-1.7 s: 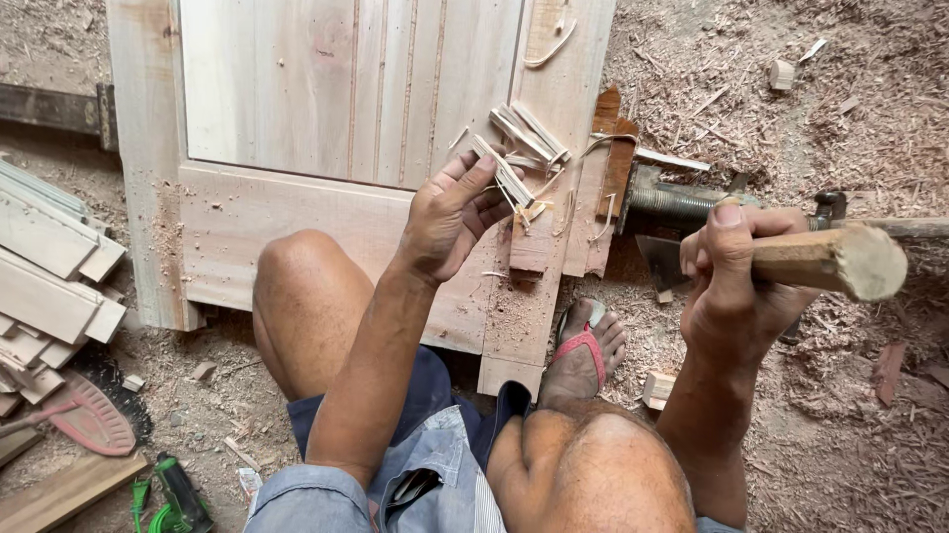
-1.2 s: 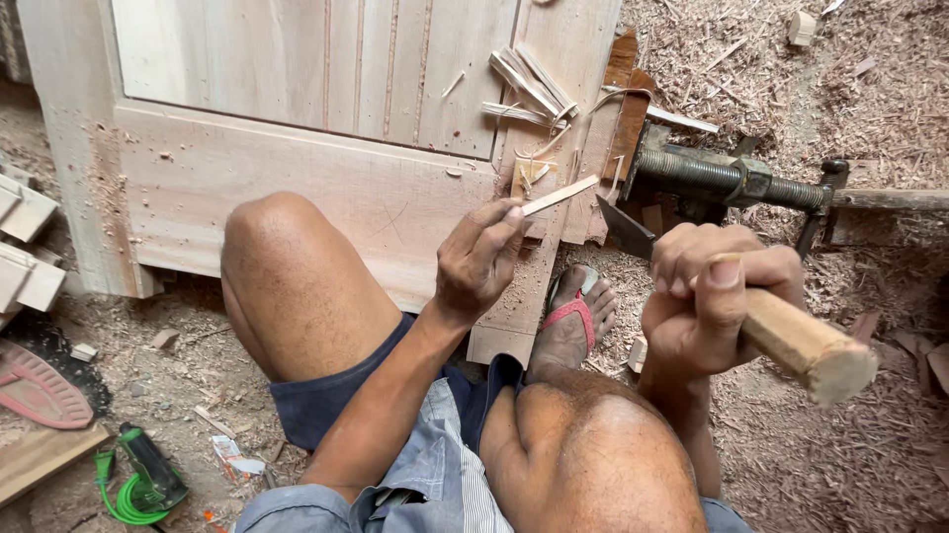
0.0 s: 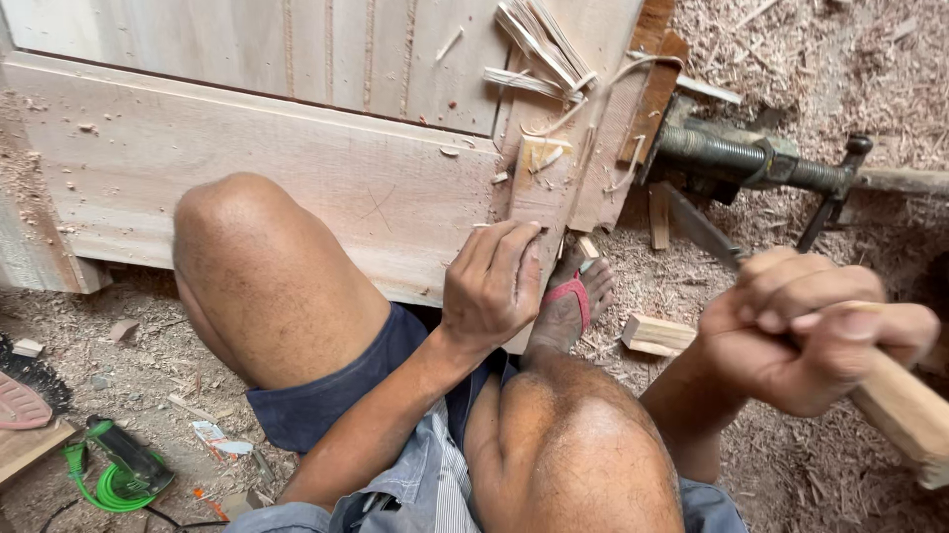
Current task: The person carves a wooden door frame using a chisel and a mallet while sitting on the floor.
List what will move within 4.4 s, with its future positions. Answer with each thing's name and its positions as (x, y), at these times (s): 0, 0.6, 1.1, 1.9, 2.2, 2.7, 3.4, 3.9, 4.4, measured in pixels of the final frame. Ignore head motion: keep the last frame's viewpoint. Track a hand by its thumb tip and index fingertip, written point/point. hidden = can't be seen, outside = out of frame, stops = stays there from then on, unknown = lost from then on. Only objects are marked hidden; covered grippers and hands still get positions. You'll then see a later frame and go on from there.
wooden-handled chisel: (808, 333) (770, 326) (766, 351) (833, 404) (946, 412) (718, 188) (744, 310) (651, 356) (571, 262)
thin wooden peg: (575, 244) (640, 267) (696, 287) (510, 182) (519, 198) (502, 212) (530, 216) (530, 205) (513, 190)
left hand: (536, 250)/(535, 226) (608, 245)/(586, 242) (686, 296)/(690, 282) (485, 151)/(507, 146) (486, 183)/(490, 156) (515, 221)/(502, 198) (533, 239)/(519, 219) (538, 247)/(531, 242) (538, 257)/(528, 244)
right hand: (842, 320)/(830, 329) (734, 268)/(744, 287) (730, 318)/(754, 297) (765, 344)/(789, 309) (930, 362)/(915, 362) (712, 151)/(703, 173) (750, 297)/(754, 300) (650, 372)/(640, 364) (587, 297)/(591, 319)

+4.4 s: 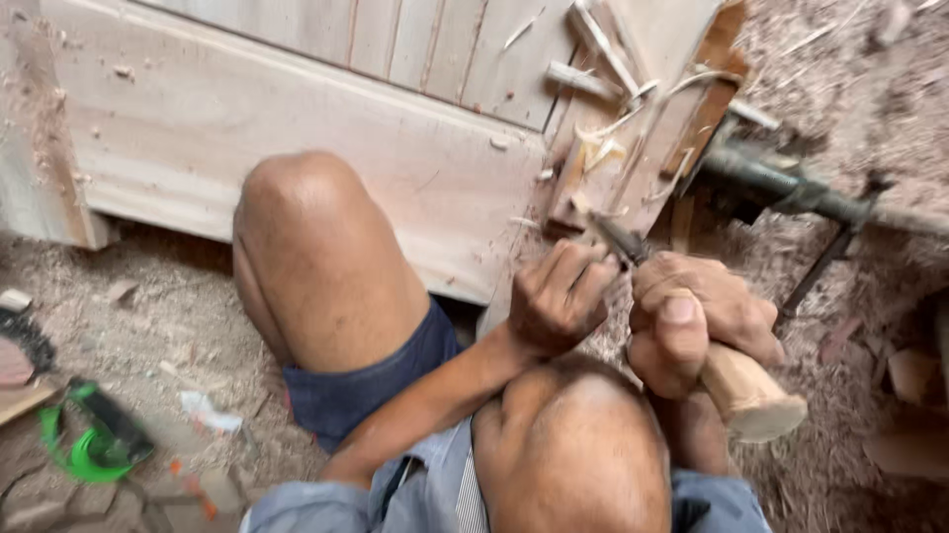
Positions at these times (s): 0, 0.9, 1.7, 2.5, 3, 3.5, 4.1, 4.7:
wooden-handled chisel: (690, 323) (731, 406) (801, 283) (771, 383) (792, 317) (737, 287) (674, 339) (698, 360)
thin wooden peg: (587, 225) (592, 236) (600, 266) (618, 275) (619, 272) (610, 282) (597, 285) (589, 295)
left hand: (604, 294)/(599, 281) (599, 288)/(597, 276) (587, 296)/(596, 283) (605, 299)/(605, 295) (608, 301)/(618, 288) (619, 309)/(604, 304) (600, 311)/(596, 303) (591, 312)/(585, 308)
right hand: (715, 364)/(704, 381) (732, 366)/(722, 373) (787, 259)/(788, 290) (751, 348)/(752, 378) (800, 320)/(771, 328) (718, 262)/(705, 282) (656, 329)/(651, 350) (670, 339)/(672, 364)

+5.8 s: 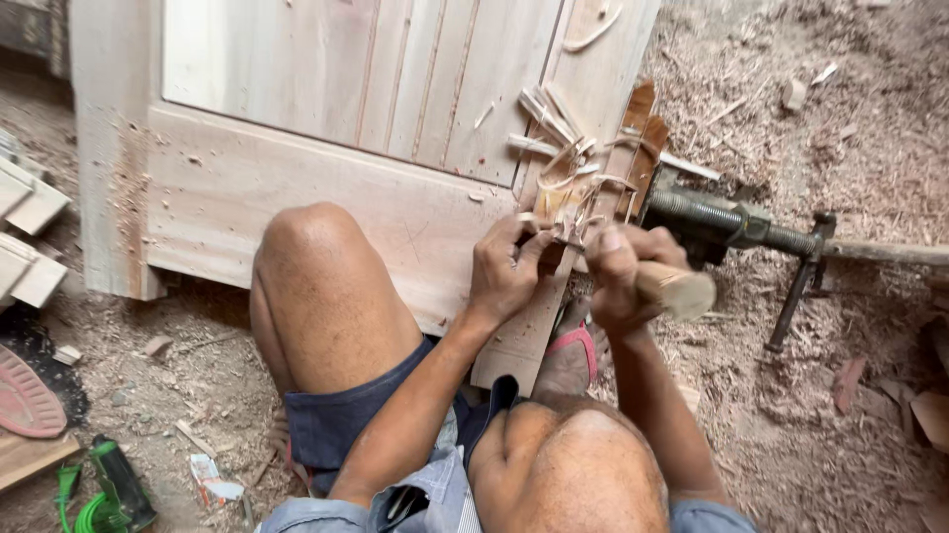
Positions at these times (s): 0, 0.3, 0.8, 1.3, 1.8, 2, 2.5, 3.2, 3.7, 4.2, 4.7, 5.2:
wooden-handled chisel: (630, 269) (629, 283) (669, 268) (732, 309) (821, 314) (845, 322) (852, 332) (722, 231) (777, 272) (639, 243) (626, 223) (638, 225)
thin wooden peg: (534, 221) (461, 173) (104, 119) (110, 103) (128, 94) (152, 80) stops
thin wooden peg: (534, 145) (534, 145) (534, 145) (534, 145) (534, 145) (534, 145) (541, 129) (516, 199) (564, 219) (552, 210) (553, 223) (545, 216)
left hand: (550, 228)/(543, 218) (476, 186)/(471, 177) (154, 125)/(144, 127) (128, 101)/(127, 96) (156, 90)/(140, 88) (380, 128)/(375, 107) (536, 139)/(532, 133) (500, 193)/(502, 176) (568, 229)/(565, 210) (554, 245)/(560, 224) (575, 244)/(556, 228) (554, 246)/(550, 230)
right hand: (619, 234)/(619, 250) (601, 246)/(601, 264) (661, 230)/(673, 258) (740, 275)/(729, 321) (832, 278)/(840, 299) (862, 290)/(863, 310) (860, 301)/(863, 322) (728, 186)/(730, 215) (763, 241)/(774, 259) (643, 257)/(639, 273) (627, 190)/(630, 207) (618, 178)/(627, 193)

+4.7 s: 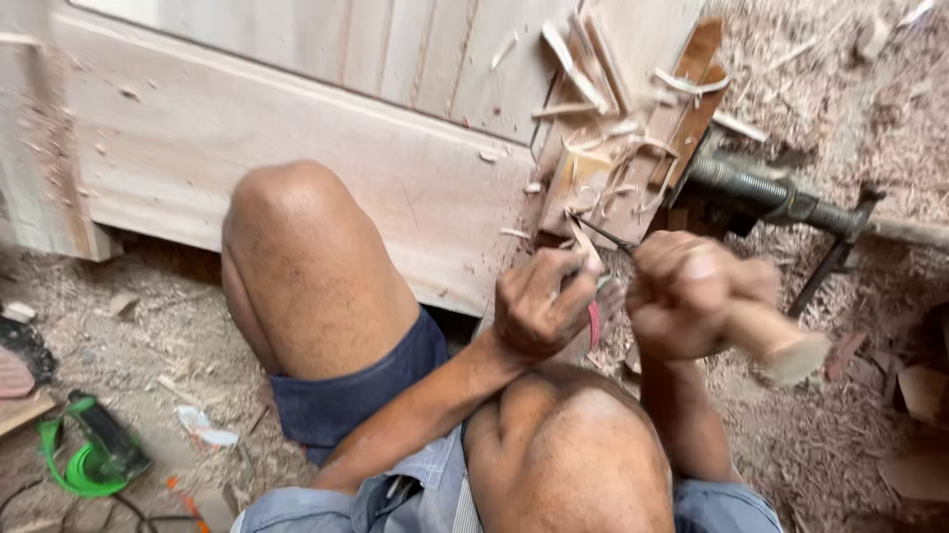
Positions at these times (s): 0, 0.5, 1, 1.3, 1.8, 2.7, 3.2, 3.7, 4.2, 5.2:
wooden-handled chisel: (697, 296) (706, 288) (677, 329) (683, 282) (706, 387) (676, 278) (676, 336) (711, 390) (660, 315) (658, 289)
thin wooden peg: (584, 243) (575, 235) (584, 248) (576, 250) (585, 219) (580, 239) (584, 246) (577, 233) (594, 263) outside
left hand: (613, 282)/(592, 262) (586, 281)/(584, 265) (594, 282)/(589, 269) (589, 274)/(587, 260) (583, 275)/(579, 270) (602, 279)/(592, 265) (586, 284)/(585, 271) (592, 281)/(576, 273) (601, 273)/(592, 258) outside
right hand: (706, 254)/(704, 271) (689, 220)/(697, 241) (674, 295)/(662, 316) (675, 246)/(666, 276) (694, 339)/(691, 351) (663, 245)/(667, 263) (654, 313)/(661, 337) (672, 332)/(678, 349) (638, 269)/(648, 287) (646, 254)/(651, 277)

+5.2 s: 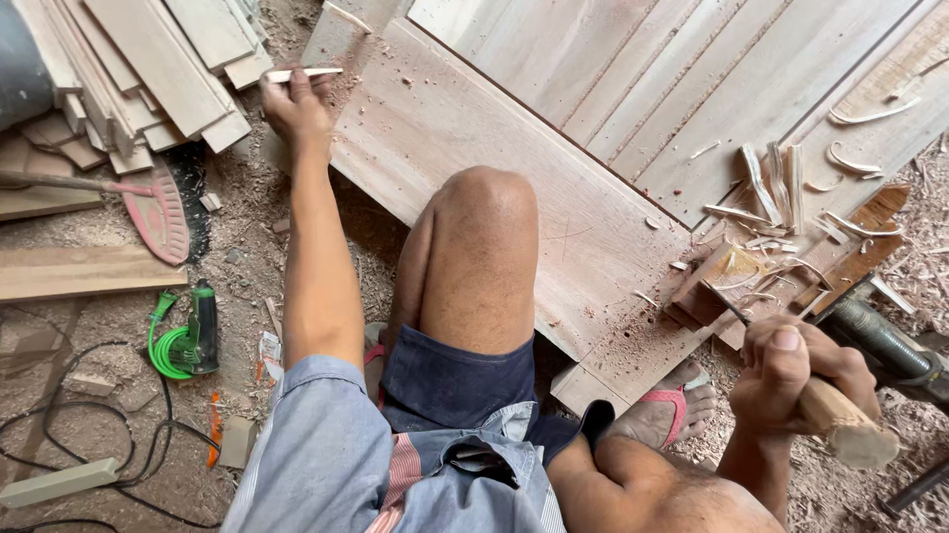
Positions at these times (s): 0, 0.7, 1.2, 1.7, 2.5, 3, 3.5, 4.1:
wooden-handled chisel: (793, 373) (809, 387) (812, 416) (919, 360) (863, 461) (834, 413) (800, 373) (855, 415)
thin wooden peg: (302, 74) (302, 76) (338, 74) stops
thin wooden peg: (761, 185) (761, 185) (801, 201) (764, 305) (757, 316) (739, 311) (720, 310) (726, 289)
left hand: (295, 73)/(298, 68) (327, 73)/(290, 56) (785, 164)/(787, 163) (737, 305)/(742, 286) (718, 344)/(725, 332) (709, 342)/(726, 322) (691, 349)/(709, 335) (707, 360)/(697, 362)
right hand: (792, 338)/(786, 364) (788, 340)/(780, 365) (778, 374)/(786, 412) (906, 322)/(890, 337) (856, 437)/(844, 447) (825, 369)/(807, 386) (836, 356)/(817, 372) (858, 404)/(839, 426)

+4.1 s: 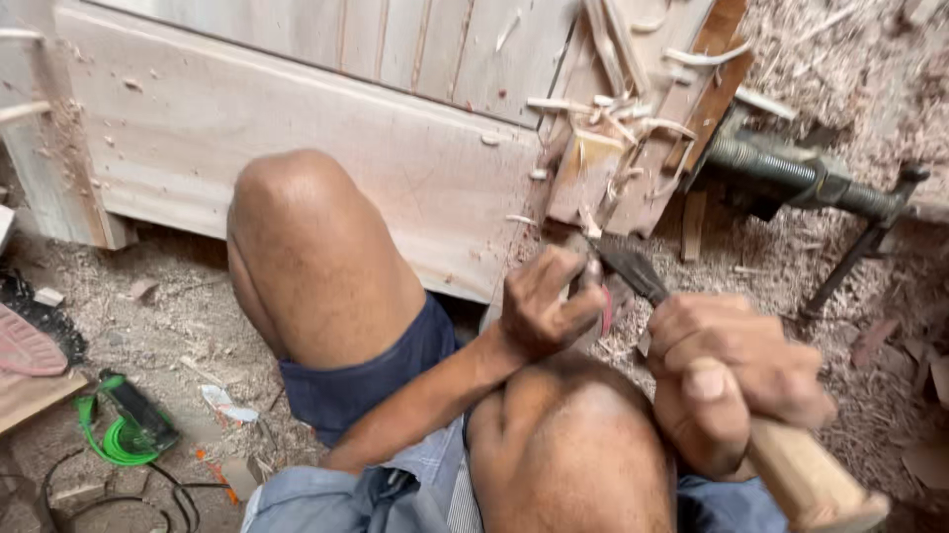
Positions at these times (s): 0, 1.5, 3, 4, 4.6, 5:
wooden-handled chisel: (719, 392) (718, 440) (718, 426) (706, 428) (703, 429) (719, 315)
thin wooden peg: (590, 231) (599, 327) (595, 299) (585, 275) (589, 271) (574, 296)
left hand: (602, 305)/(590, 315) (597, 313)/(592, 305) (590, 298)/(594, 286) (593, 310)/(595, 301) (594, 318)/(596, 311) (584, 315)/(577, 302)
right hand: (716, 388)/(711, 400) (692, 392)/(688, 400) (698, 405)/(694, 417) (680, 365)/(690, 385) (655, 375)/(676, 401) (694, 283)/(704, 299)

